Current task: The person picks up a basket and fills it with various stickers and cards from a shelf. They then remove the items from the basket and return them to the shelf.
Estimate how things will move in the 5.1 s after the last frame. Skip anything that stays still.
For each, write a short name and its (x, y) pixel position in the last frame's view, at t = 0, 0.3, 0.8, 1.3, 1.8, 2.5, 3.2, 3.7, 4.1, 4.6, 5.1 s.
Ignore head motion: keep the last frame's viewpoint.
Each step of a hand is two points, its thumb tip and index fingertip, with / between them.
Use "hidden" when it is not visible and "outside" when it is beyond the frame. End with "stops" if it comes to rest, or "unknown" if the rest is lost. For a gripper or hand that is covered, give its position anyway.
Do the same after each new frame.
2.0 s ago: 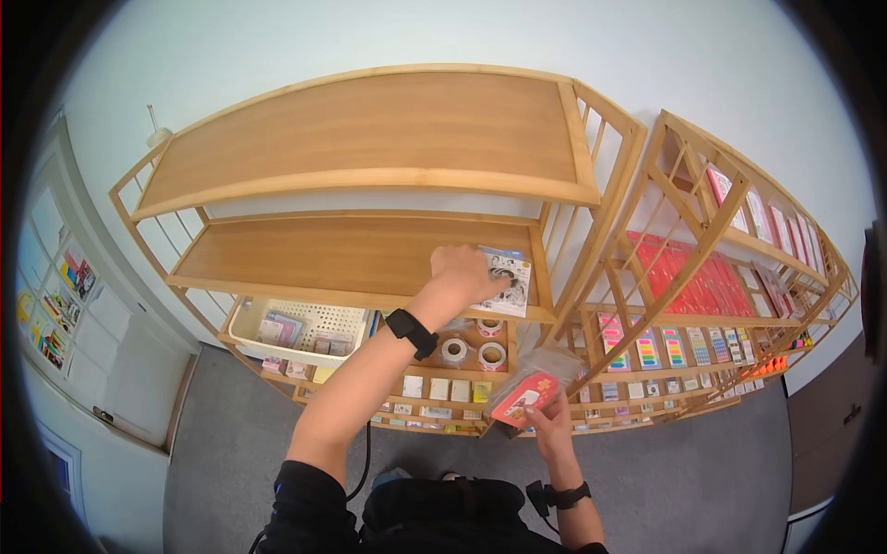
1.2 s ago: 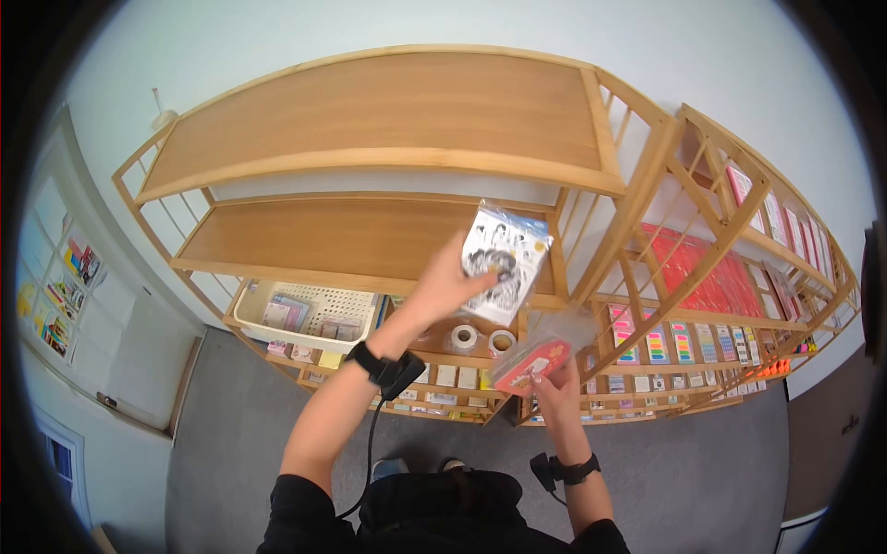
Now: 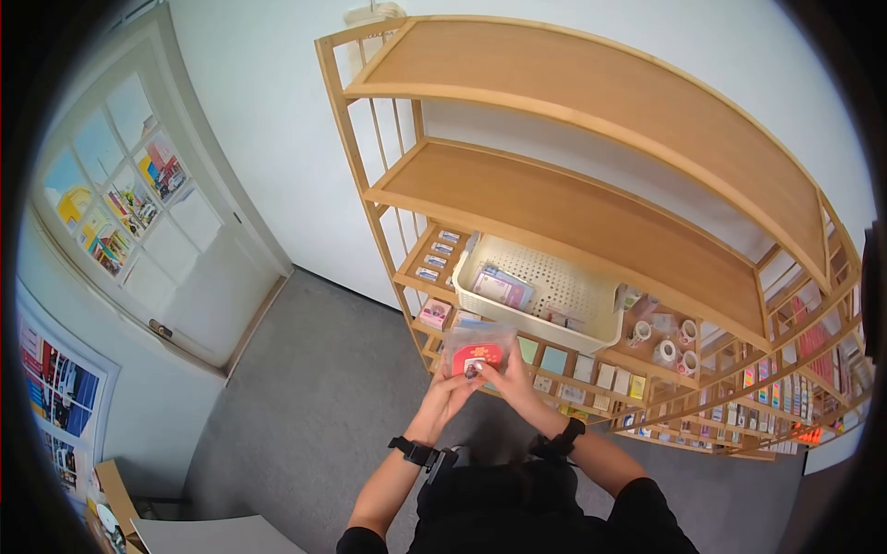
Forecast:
stack of sticker packs with red card: (478, 353) (469, 345) (482, 350) (553, 308) (562, 313) (570, 309) (490, 300) (477, 298) (468, 317) (490, 366) (495, 465)
cream perforated plastic basket: (539, 291) (539, 291) (539, 291) (539, 291) (539, 291) (539, 291) (539, 291) (541, 289) (533, 290) (527, 315) (546, 377)
purple and blue card packs: (502, 288) (502, 288) (502, 288) (510, 294) (506, 303) (513, 310) hidden hidden hidden hidden hidden
small pink-edged card pack: (565, 320) (565, 320) (565, 320) hidden hidden hidden hidden (566, 316) (570, 314) (568, 338) (593, 399)
left hand: (470, 375)/(462, 342) (459, 366)/(451, 331) (461, 354)/(468, 333) (500, 291)/(506, 269) (494, 291)/(503, 266) (498, 291)/(509, 279) (457, 307)/(455, 269) (462, 284)/(460, 298) (467, 297)/(476, 312) (462, 352)/(469, 355) (480, 450)/(495, 447)
right hand: (480, 364)/(495, 336) (471, 368)/(491, 328) (498, 365)/(500, 316) (570, 318)/(583, 303) (573, 323)/(587, 314) (578, 327)/(594, 315) (502, 303)/(508, 292) (466, 309)/(481, 291) (458, 337)/(472, 311) (520, 363)/(540, 345) (503, 469)/(529, 443)

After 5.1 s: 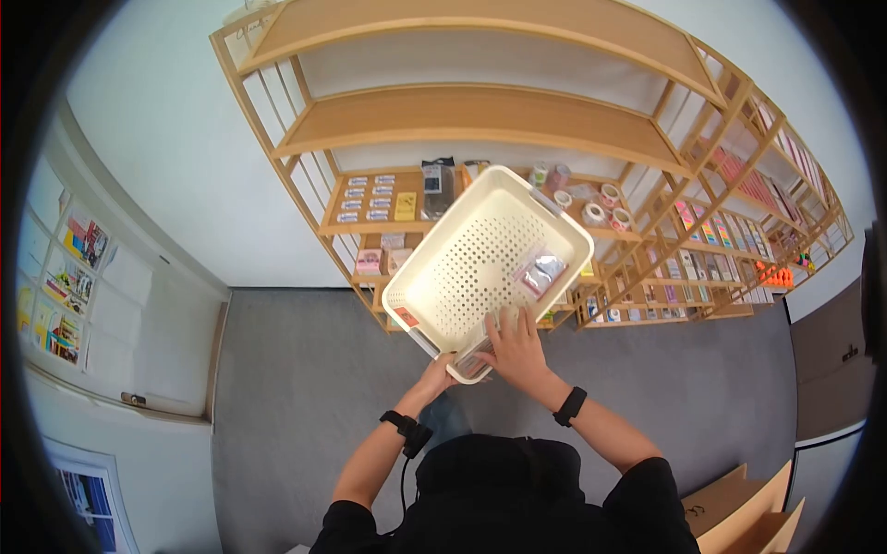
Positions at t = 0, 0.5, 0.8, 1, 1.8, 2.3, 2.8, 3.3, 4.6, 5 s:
stack of sticker packs with red card: (473, 359) (498, 408) (474, 420) (462, 421) (487, 431) (501, 437) (573, 441) (628, 425) (738, 356) (737, 345)
cream perforated plastic basket: (488, 266) (518, 301) (523, 328) (514, 334) (521, 358) (555, 392) (616, 405) (667, 399) (760, 355) (749, 320)
purple and blue card packs: hidden hidden hidden hidden hidden (507, 422) (577, 426) (636, 412) (746, 347) (739, 331)
small pink-edged card pack: (541, 273) (561, 317) (559, 353) (550, 359) (545, 386) (569, 424) (625, 430) (674, 423) (761, 373) (757, 338)
left hand: (453, 353)/(467, 348) (479, 397)/(486, 389) (463, 407)/(468, 395) (455, 409)/(459, 396) (450, 413)/(456, 397) (480, 426)/(489, 414) (556, 427)/(559, 416) (621, 411)/(618, 401) (739, 345)/(735, 343) (737, 342)/(730, 335)
right hand: (480, 355)/(492, 318) (508, 422)/(504, 388) (480, 438)/(474, 404) (468, 438)/(466, 405) (451, 436)/(460, 406) (631, 423)/(655, 408) (661, 436)/(657, 431) (701, 433)/(699, 428) (774, 391)/(774, 388) (771, 343)/(768, 339)

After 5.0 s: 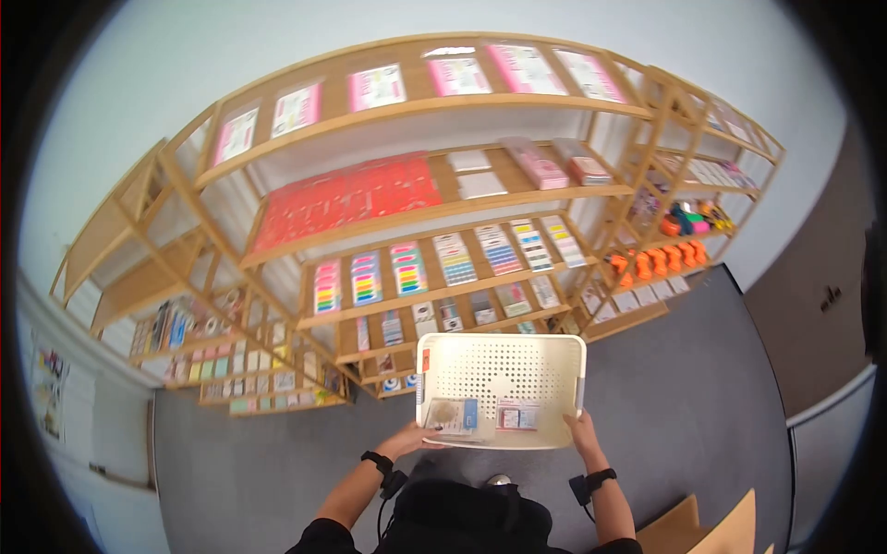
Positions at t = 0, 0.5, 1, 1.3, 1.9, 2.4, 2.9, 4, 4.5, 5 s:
stack of sticker packs with red card: (453, 435) (400, 420) (395, 402) (392, 404) (398, 401) hidden hidden hidden hidden hidden
cream perforated plastic basket: (500, 388) (424, 371) (404, 359) (403, 362) (409, 360) (407, 355) stops
purple and blue card packs: (455, 414) (394, 404) (386, 388) (388, 392) (392, 390) hidden hidden hidden hidden hidden
small pink-edged card pack: (517, 417) (443, 395) (423, 373) (422, 373) (425, 371) hidden hidden (416, 361) (418, 364) (390, 381)
pink pack of neon arrow tabs: (326, 287) (326, 287) (326, 287) (326, 287) (321, 293) (362, 365) (392, 391) (379, 393) (379, 390) hidden
left hand: (438, 434)/(443, 421) (384, 422)/(384, 412) (382, 405)/(377, 395) (384, 407)/(379, 399) (385, 405)/(381, 399) (384, 399)/(379, 393) (380, 395)/(378, 391) (363, 388)/(376, 390) (365, 390)/(378, 391) (370, 391)/(376, 389)
right hand: (564, 416)/(564, 406) (486, 379)/(491, 372) (329, 295)/(327, 274) (314, 282)/(317, 267) (320, 289)/(321, 271) (377, 354)/(369, 353) (397, 380)/(391, 380) (389, 396)/(375, 379) (388, 394)/(375, 377) (382, 382)/(375, 370)

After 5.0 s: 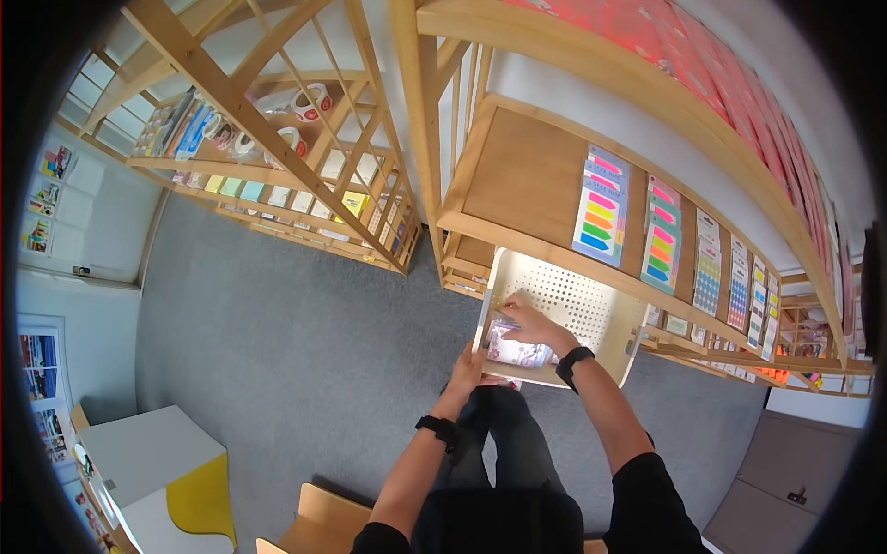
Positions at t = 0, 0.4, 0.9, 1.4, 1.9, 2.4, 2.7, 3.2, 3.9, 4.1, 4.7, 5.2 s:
cream perforated plastic basket: (560, 316) (562, 311) (558, 289) stops
small pink-edged card pack: (513, 342) (509, 338) (519, 281) (536, 274) hidden hidden hidden hidden hidden hidden hidden hidden
blue pack of neon arrow tabs: (601, 206) (601, 206) (601, 206) (601, 206) (603, 221) (606, 219) (604, 216) (618, 224) (637, 264) (639, 251) (589, 250) (606, 217)
green pack of neon arrow tabs: (661, 235) (661, 235) (661, 235) (661, 235) (661, 235) (661, 235) (661, 235) (661, 235) (661, 235) (655, 253) (635, 243) (641, 231)
left hand: (483, 349)/(487, 340) (481, 353)/(483, 338) (486, 286)/(489, 281) (507, 312)/(499, 289) (584, 215)/(578, 217) (577, 196)/(575, 204) (594, 192)/(592, 199) (591, 231)/(583, 202) (635, 275)/(644, 249) (618, 271)/(627, 249) (586, 269)/(578, 262) (605, 236)/(603, 223)
right hand: (502, 338)/(498, 311) (507, 339)/(511, 304) (595, 366)/(602, 336) (629, 262)/(638, 237) (618, 209)/(621, 208) (620, 199)/(631, 188) (616, 201)/(622, 196) (631, 248)/(633, 242) (630, 265)/(631, 256) (663, 249)/(676, 250) (643, 220)/(660, 208) (667, 243)/(678, 227)

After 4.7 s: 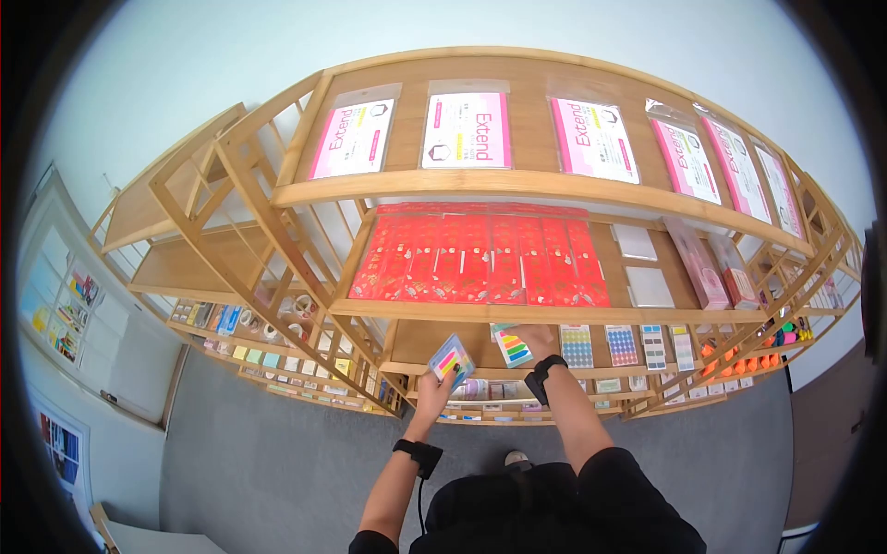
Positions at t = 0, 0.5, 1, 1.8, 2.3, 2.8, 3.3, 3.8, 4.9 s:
blue pack of neon arrow tabs: (450, 361) (463, 340) hidden hidden hidden hidden hidden hidden hidden
green pack of neon arrow tabs: (513, 345) (495, 338) (508, 346) (491, 357) (507, 353) (508, 348) hidden hidden hidden
yellow-green-blue dot sticker sheets: (575, 345) (575, 345) (575, 345) (573, 347) (565, 346) (555, 341) (538, 353) (496, 355) (530, 339)
multicolor dot sticker sheet: hidden hidden hidden hidden hidden hidden (580, 333) (553, 334) hidden
left hand: (452, 372)/(451, 370) (466, 351)/(467, 343) (507, 361)/(509, 341) (497, 365)/(498, 353) (516, 359)/(515, 350) (519, 352)/(517, 346) (548, 369)/(541, 352) (499, 368)/(498, 360) (532, 353)/(528, 330)
right hand: (505, 329)/(522, 315) (508, 339)/(516, 325) (513, 359)/(525, 333) (572, 341)/(602, 337) (565, 336)/(593, 315) (560, 332)/(566, 315) (554, 346)/(551, 324) (552, 334)/(579, 312) (539, 346)/(549, 325)

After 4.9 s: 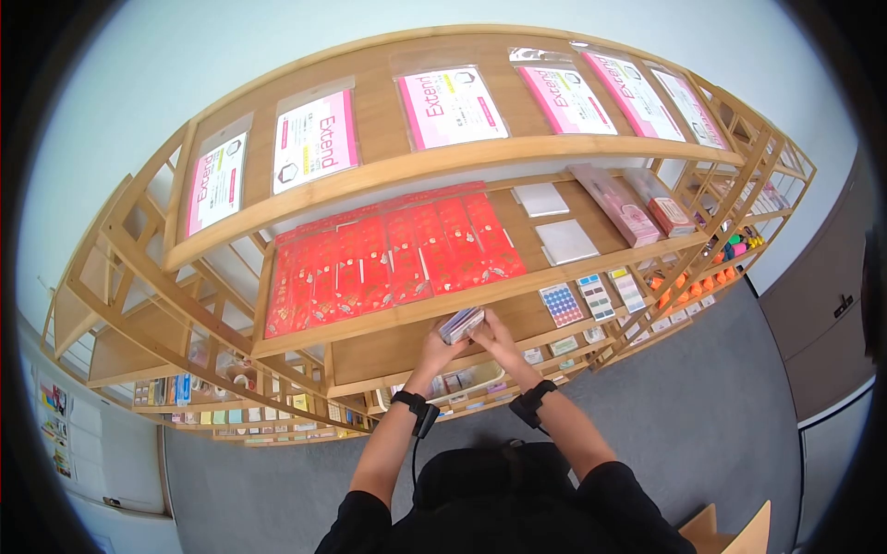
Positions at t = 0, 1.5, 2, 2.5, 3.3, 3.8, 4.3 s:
yellow-green-blue dot sticker sheets: (462, 325) (485, 324) (518, 315) hidden hidden hidden hidden
red and blue dot sticker sheets: (560, 305) (556, 309) (545, 306) (516, 314) (504, 319) stops
left hand: (468, 339)/(458, 317) (489, 331)/(485, 319) (529, 327)/(516, 310) (526, 325)/(519, 315) (512, 328)/(509, 319) (512, 328)/(509, 320) (506, 331)/(504, 324)
right hand: (471, 331)/(476, 306) (549, 292)/(559, 276) (549, 303)/(546, 294) (549, 302)/(552, 283) (544, 311)/(567, 288) (550, 312)/(570, 295) (560, 311)/(562, 307)

